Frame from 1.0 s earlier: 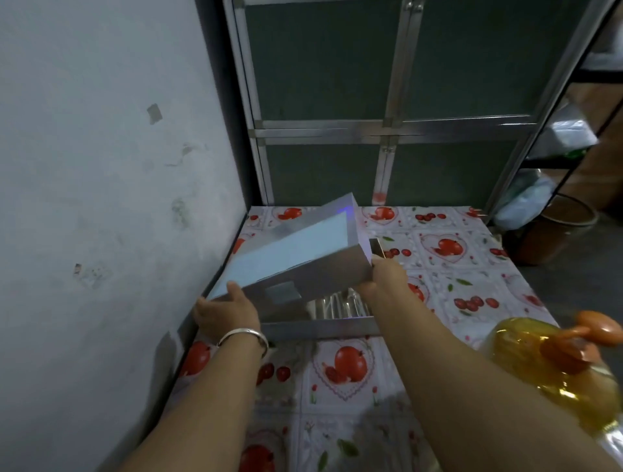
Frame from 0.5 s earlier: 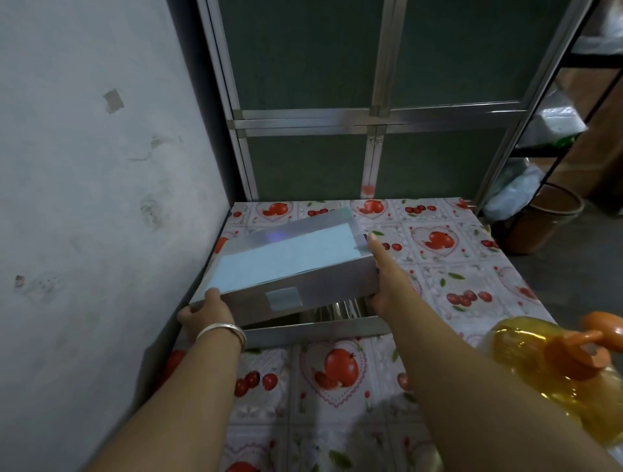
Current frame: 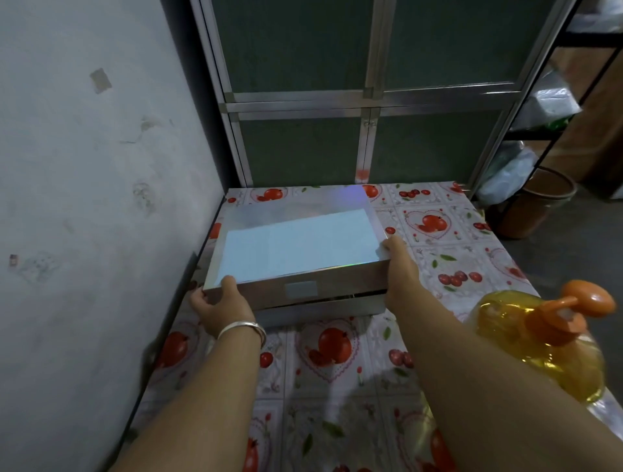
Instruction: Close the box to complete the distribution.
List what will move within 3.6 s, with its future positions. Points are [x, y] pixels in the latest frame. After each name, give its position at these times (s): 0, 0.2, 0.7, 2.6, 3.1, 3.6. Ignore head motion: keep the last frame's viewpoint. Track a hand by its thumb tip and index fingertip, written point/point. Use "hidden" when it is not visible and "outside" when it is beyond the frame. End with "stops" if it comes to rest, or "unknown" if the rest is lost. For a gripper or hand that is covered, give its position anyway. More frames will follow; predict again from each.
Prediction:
silver holographic box lid with light blue panel: [297, 248] [299, 250] [304, 256] [268, 219] [267, 201] [266, 197]
left hand: [230, 278]/[213, 283] [233, 276]/[213, 280] [238, 275]/[219, 282] [251, 236]/[233, 252] [251, 213]/[233, 227] [250, 214]/[236, 225]
right hand: [379, 242]/[375, 255] [377, 246]/[373, 260] [388, 252]/[386, 272] [329, 229]/[330, 237] [321, 210]/[317, 219] [318, 211]/[320, 215]

